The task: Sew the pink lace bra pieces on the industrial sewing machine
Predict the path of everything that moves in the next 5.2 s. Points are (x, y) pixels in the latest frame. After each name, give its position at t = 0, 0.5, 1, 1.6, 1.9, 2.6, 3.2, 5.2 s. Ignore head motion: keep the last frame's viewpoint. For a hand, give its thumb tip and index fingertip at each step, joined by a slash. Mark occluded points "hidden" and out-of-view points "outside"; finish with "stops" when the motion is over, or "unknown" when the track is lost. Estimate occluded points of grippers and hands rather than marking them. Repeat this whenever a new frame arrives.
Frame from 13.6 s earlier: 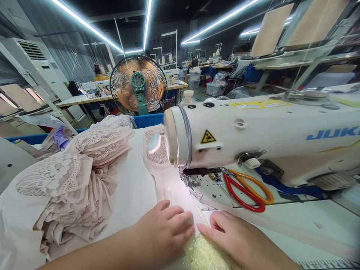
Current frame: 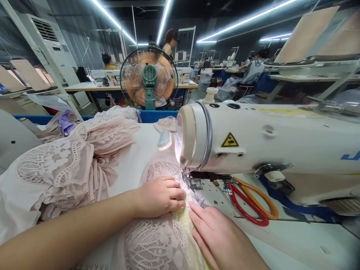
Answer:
pink lace bra piece: (159, 224) (156, 211) (159, 204) (163, 205) (163, 210) (168, 214) (169, 207) (174, 192)
left hand: (181, 208)/(186, 206) (177, 192)/(180, 189) (175, 179)/(180, 179) (181, 201)/(180, 203) (168, 179)/(169, 178) (167, 198)/(176, 187) (168, 192)/(176, 179) (168, 199)/(174, 183)
right hand: (197, 229)/(186, 213) (194, 220)/(185, 204) (194, 221)/(185, 204) (207, 239)/(207, 209) (182, 253)/(177, 254) (197, 227)/(187, 213) (192, 215)/(187, 199) (216, 251)/(192, 227)

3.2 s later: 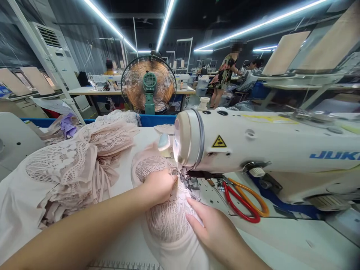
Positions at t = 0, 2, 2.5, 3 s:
pink lace bra piece: (168, 206) (173, 191) (170, 187) (170, 184)
left hand: (167, 192)/(174, 180) (167, 197)/(173, 183) (186, 255)/(194, 241) (185, 243)/(193, 233)
right hand: (190, 213)/(185, 198) (211, 246)/(190, 225) unknown

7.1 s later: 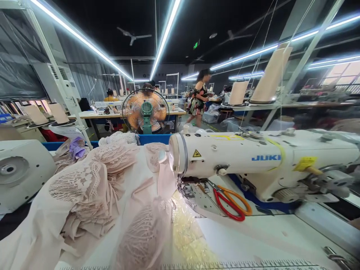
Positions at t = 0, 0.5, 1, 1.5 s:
pink lace bra piece: hidden (160, 231) (167, 258) outside

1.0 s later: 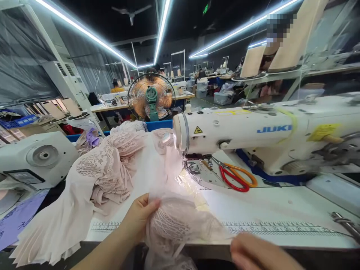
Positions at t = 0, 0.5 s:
pink lace bra piece: (177, 221) (178, 233)
left hand: (162, 199)/(162, 201) (180, 212)/(177, 230)
right hand: (227, 219)/(222, 219) (197, 214)/(209, 223)

